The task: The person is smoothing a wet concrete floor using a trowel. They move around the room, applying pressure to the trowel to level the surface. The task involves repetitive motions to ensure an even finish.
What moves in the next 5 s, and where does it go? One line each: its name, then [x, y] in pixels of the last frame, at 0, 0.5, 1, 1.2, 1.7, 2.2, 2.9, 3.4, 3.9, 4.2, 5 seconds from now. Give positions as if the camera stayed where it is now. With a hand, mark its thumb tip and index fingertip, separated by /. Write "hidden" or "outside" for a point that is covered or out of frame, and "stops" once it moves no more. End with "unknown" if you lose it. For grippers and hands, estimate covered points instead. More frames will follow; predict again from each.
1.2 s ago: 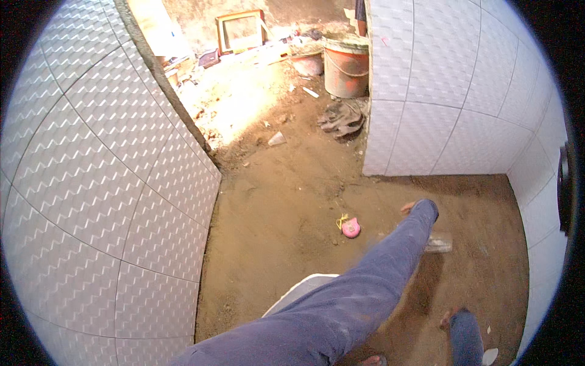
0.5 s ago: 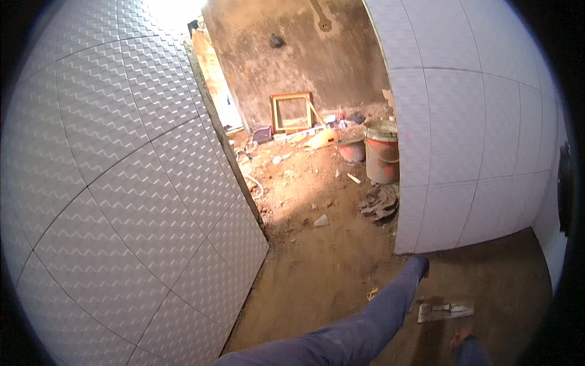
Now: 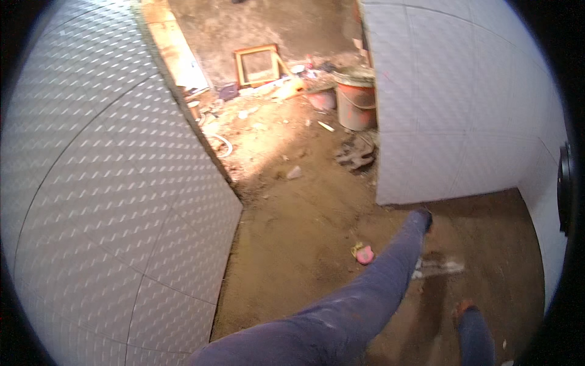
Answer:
left hand: [444, 237]/[439, 232] [412, 212]/[408, 210] [408, 202]/[405, 201] [411, 205]/[410, 203] [412, 214]/[412, 210] [416, 220]/[415, 215] [412, 209]/[410, 209] [417, 214]/[414, 214] [412, 210]/[412, 208] [410, 211]/[410, 209] [415, 211]/[413, 210]
right hand: [458, 313]/[463, 307] [451, 298]/[454, 294] [449, 300]/[451, 297] [448, 297]/[451, 294] [451, 306]/[454, 301] [450, 310]/[453, 308] [447, 304]/[450, 300] [446, 311]/[449, 307] [447, 308]/[449, 303] [448, 307]/[450, 305] [444, 310]/[447, 306]

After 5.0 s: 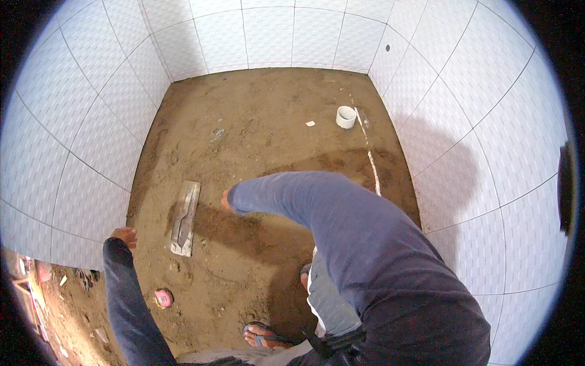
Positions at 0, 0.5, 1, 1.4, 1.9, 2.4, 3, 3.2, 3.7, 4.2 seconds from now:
left hand: [133, 229]/[132, 231] [130, 230]/[130, 230] [133, 228]/[134, 228] [128, 232]/[129, 232] [142, 227]/[140, 229] [148, 198]/[150, 199] outside outside unknown
right hand: [239, 210]/[236, 204] [232, 211]/[230, 205] [235, 210]/[233, 203] [235, 211]/[231, 206] [245, 209]/[241, 204] [235, 212]/[234, 207] [454, 331]/[457, 328] outside unknown

